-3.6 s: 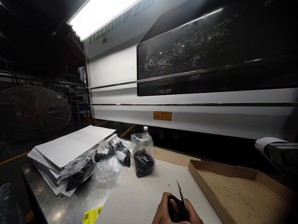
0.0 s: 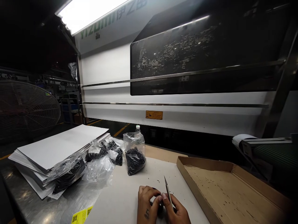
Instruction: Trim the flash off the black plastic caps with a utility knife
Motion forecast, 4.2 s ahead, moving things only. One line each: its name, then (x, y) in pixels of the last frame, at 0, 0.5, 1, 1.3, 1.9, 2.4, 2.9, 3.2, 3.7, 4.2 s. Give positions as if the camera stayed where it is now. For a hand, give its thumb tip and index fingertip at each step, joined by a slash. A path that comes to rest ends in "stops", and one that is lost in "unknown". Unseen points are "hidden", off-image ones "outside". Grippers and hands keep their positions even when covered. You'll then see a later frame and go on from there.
left hand: (160, 194)/(163, 195) (160, 195)/(163, 198) (158, 192)/(162, 197) (157, 191)/(161, 198) (157, 191)/(160, 201) (156, 191)/(160, 199) (156, 192)/(161, 195) (157, 193)/(160, 194) (157, 191)/(159, 199) (156, 190)/(159, 196)
right hand: (162, 193)/(161, 198) (164, 192)/(163, 202) (163, 193)/(162, 204) (162, 193)/(161, 199) (162, 193)/(161, 201) (163, 192)/(163, 202) (162, 193)/(162, 198) stops

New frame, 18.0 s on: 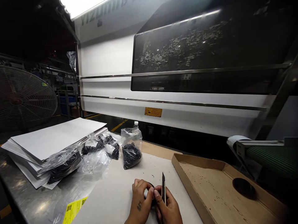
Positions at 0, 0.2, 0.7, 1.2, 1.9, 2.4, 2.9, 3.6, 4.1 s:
left hand: (152, 187)/(154, 192) (153, 186)/(154, 193) (153, 186)/(154, 193) (154, 187)/(153, 193) (153, 187)/(155, 192) (153, 187)/(154, 192) (152, 185)/(153, 192) (133, 139)/(131, 138) (127, 146)/(125, 145)
right hand: (155, 188)/(156, 192) (157, 187)/(155, 191) (157, 187)/(155, 195) (157, 188)/(155, 195) (155, 189)/(155, 192) (155, 188)/(154, 188) (154, 189)/(154, 189) (160, 191)/(158, 190) (164, 194)/(161, 191)

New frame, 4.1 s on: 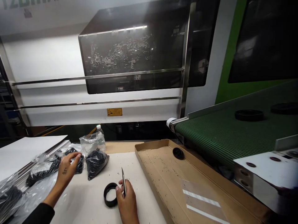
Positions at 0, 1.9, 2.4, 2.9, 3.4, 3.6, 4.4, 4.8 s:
black plastic ring cap: (111, 195) (88, 214) (92, 222) outside (93, 223) (96, 218) stops
metal utility knife: (124, 183) (108, 214) (104, 221) outside (106, 216) (107, 215) (106, 219) (105, 223)
left hand: (81, 154)/(82, 154) (90, 203)/(98, 195) outside/(96, 215) outside/(103, 214) outside/(102, 209) outside/(104, 202) outside/(103, 198) outside/(102, 201)
right hand: (120, 187)/(119, 185) (115, 218)/(110, 216) (109, 223)/(104, 222) outside (114, 219)/(107, 213) (117, 219)/(109, 211) outside/(109, 215) outside/(108, 219)

